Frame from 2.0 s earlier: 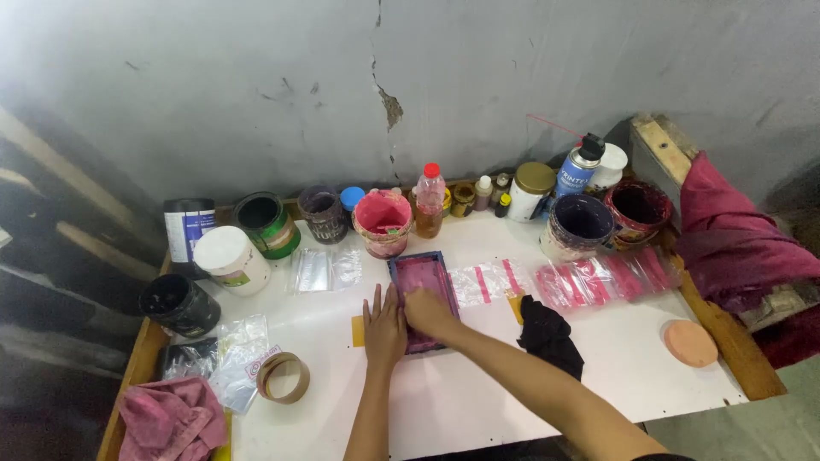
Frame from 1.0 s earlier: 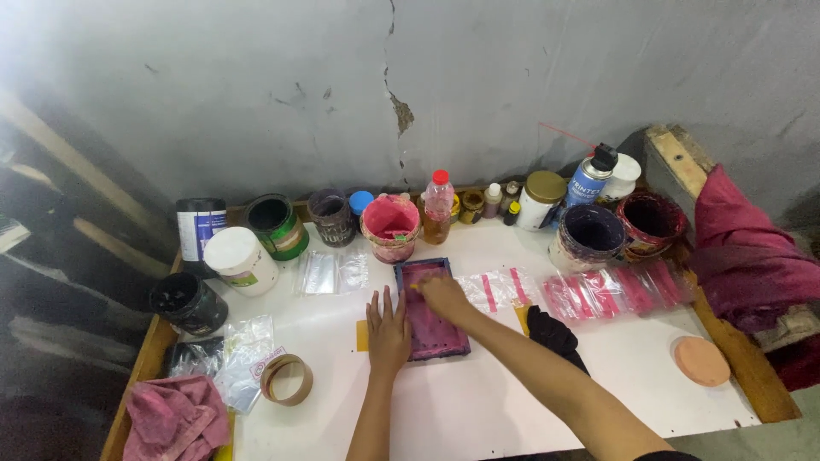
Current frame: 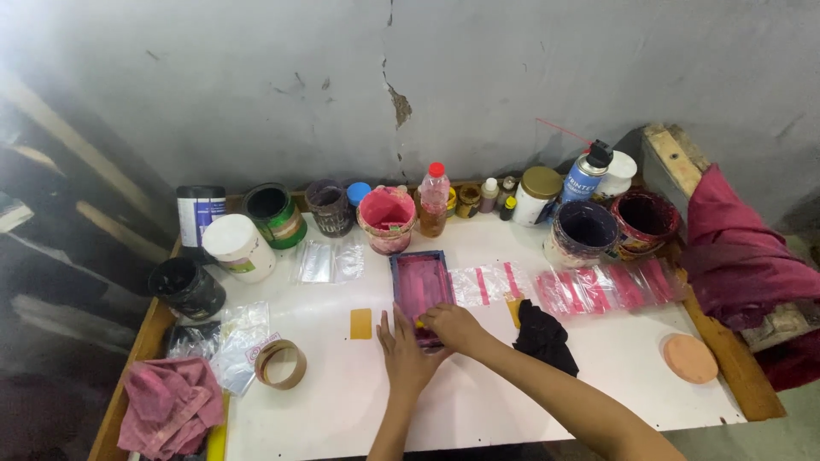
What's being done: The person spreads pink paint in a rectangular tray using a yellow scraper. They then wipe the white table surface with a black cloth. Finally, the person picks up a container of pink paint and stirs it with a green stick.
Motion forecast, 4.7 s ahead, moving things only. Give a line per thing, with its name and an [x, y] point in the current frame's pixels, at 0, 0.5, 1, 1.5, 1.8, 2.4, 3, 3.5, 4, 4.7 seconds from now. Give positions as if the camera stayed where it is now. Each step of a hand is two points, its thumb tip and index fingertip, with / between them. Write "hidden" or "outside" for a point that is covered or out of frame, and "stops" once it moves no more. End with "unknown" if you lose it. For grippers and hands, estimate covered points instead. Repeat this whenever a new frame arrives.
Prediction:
yellow scraper: [422, 324] [412, 270] [416, 303] [420, 288] [422, 279] [430, 334] [435, 312] [427, 322] hidden hidden
right hand: [433, 331]/[420, 321] [419, 275]/[409, 273] [424, 313]/[412, 303] [426, 268]/[414, 271] [432, 286]/[419, 279] [442, 341]/[430, 336] [431, 314]/[442, 321] [425, 324]/[440, 328] [425, 277]/[435, 287] [404, 275]/[404, 281]

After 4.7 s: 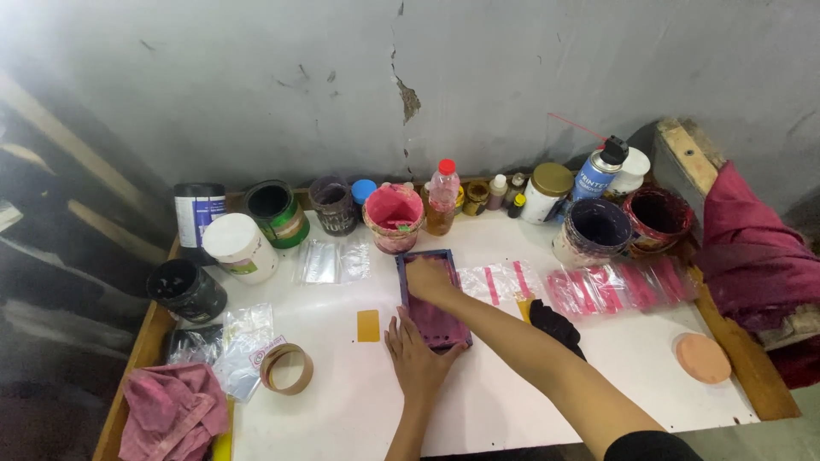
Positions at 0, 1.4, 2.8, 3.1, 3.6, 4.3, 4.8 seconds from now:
yellow scraper: hidden [433, 317] [427, 301] [437, 331] [427, 276] [435, 331] hidden
left hand: [468, 345]/[398, 309] [467, 345]/[400, 309] [466, 345]/[401, 310] [463, 347]/[399, 310] [467, 343]/[400, 308] [442, 345]/[401, 311] [466, 345]/[399, 310]
right hand: [412, 277]/[411, 283] [454, 324]/[437, 329] [440, 303]/[425, 302] [449, 332]/[434, 326] [429, 276]/[420, 275] [445, 341]/[434, 333] [425, 294]/[424, 301]

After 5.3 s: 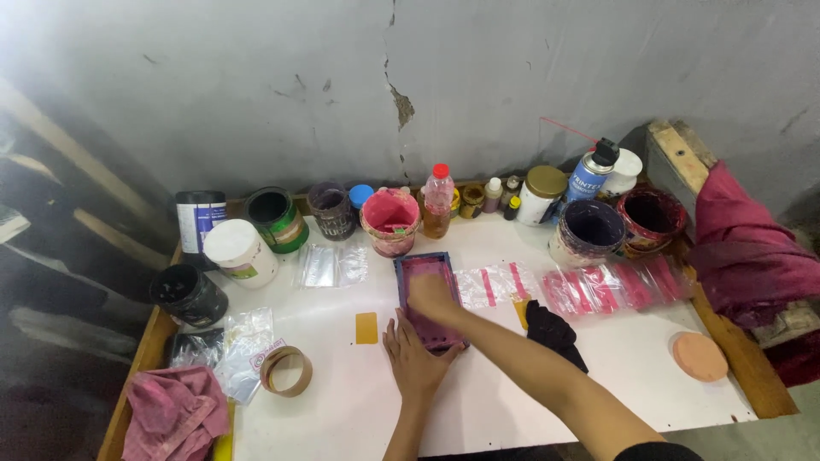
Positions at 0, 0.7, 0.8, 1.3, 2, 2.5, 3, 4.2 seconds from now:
blue rectangular tray with pink paint: [429, 302] [429, 302] [429, 302] [429, 302] [429, 302] [432, 303] [430, 302] [348, 324]
yellow scraper: hidden hidden hidden hidden [432, 339] [291, 409] stops
left hand: [464, 345]/[396, 311] [463, 346]/[398, 311] [465, 347]/[397, 311] [463, 345]/[398, 312] [400, 340]/[380, 320] [413, 326]/[395, 315] [403, 322]/[399, 323] [320, 357]/[311, 353]
right hand: [418, 296]/[420, 300] [419, 266]/[415, 267] [412, 272]/[413, 271] [423, 307]/[421, 311] [443, 343]/[429, 339] [505, 333]/[511, 312] [513, 316]/[529, 294] [432, 351]/[437, 319]

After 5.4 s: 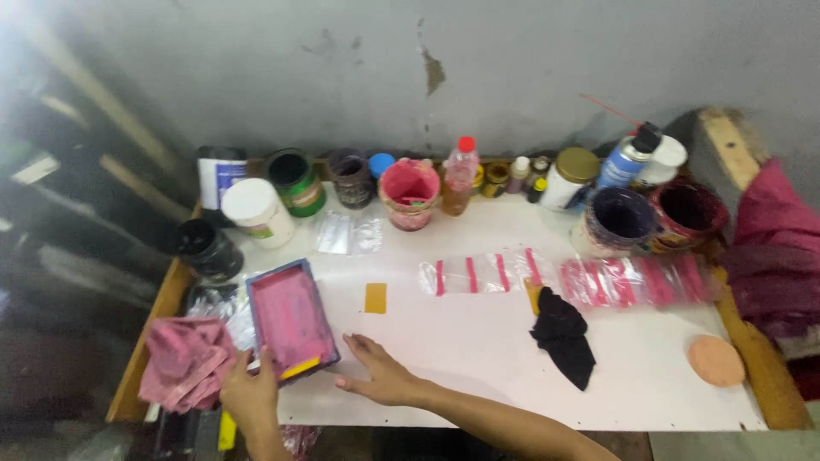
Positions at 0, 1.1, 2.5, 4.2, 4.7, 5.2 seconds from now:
blue rectangular tray with pink paint: [291, 321] [405, 266] stops
clear plastic strip with pink stripes: [484, 273] [484, 276] [490, 269] [617, 282] [620, 280] [632, 283]
left hand: [266, 350]/[249, 349] [425, 277]/[420, 279] [422, 277]/[425, 269] [571, 288]/[573, 269] [568, 290]/[569, 273] [571, 338]/[554, 320]
right hand: [336, 380]/[345, 333] [551, 263]/[557, 262] [557, 257]/[559, 257] [692, 298]/[680, 276] [698, 267]/[697, 271] [657, 308]/[653, 290]

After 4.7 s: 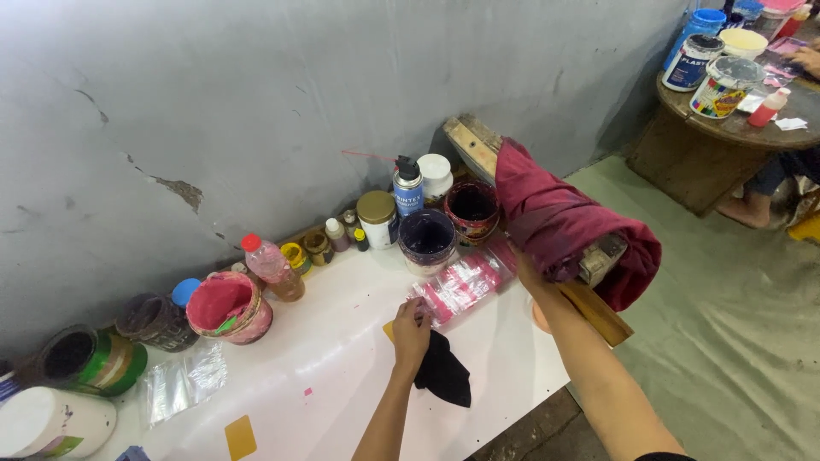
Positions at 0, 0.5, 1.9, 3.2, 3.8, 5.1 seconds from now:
black cloth: [442, 369] [438, 365] [370, 414] [386, 379] [311, 362] [319, 369]
left hand: [426, 315]/[421, 298] [443, 362]/[424, 352] [352, 412]/[328, 421] [272, 420]/[251, 417] [249, 433]/[237, 428] [239, 443]/[234, 435]
right hand: [514, 238]/[519, 239] [495, 294]/[484, 280] [378, 395]/[393, 391] [363, 382]/[365, 353] [285, 381]/[289, 344] [282, 390]/[286, 356]

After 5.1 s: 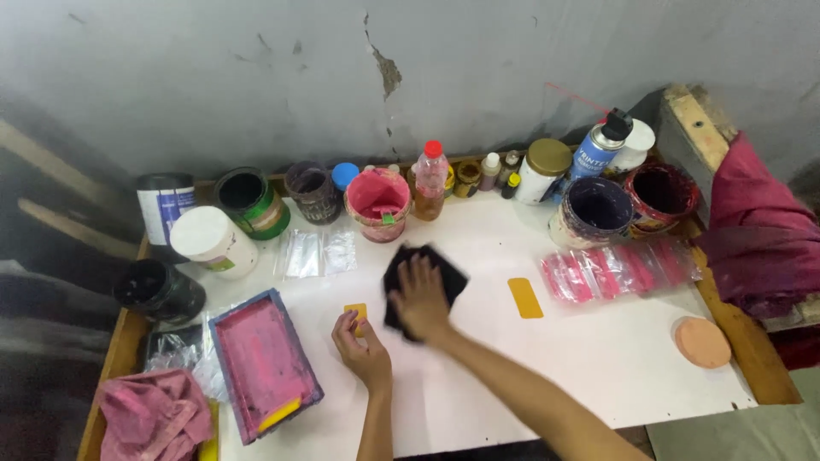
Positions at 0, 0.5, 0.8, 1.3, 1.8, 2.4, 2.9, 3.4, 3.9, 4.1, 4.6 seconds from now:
black cloth: [424, 289] [413, 273] [418, 314] [497, 275] [507, 298] [431, 352] [401, 304] [422, 397] [404, 321] [434, 280] [446, 286]
left hand: [358, 322]/[354, 313] [360, 322]/[357, 312] [357, 322]/[353, 314] [364, 318]/[359, 311] [370, 318]/[366, 310] [373, 315]/[370, 308] [357, 332]/[355, 321] [405, 345]/[399, 327] [396, 316]/[377, 293] [390, 310]/[369, 291] [371, 310]/[360, 293]
right hand: [393, 294]/[404, 265] [393, 273]/[399, 248] [404, 310]/[402, 281] [490, 277]/[508, 252] [487, 295]/[500, 264] [414, 363]/[401, 335] [379, 318]/[378, 286] [421, 406]/[410, 365] [398, 314]/[385, 290] [425, 280]/[427, 247] [422, 285]/[444, 260]

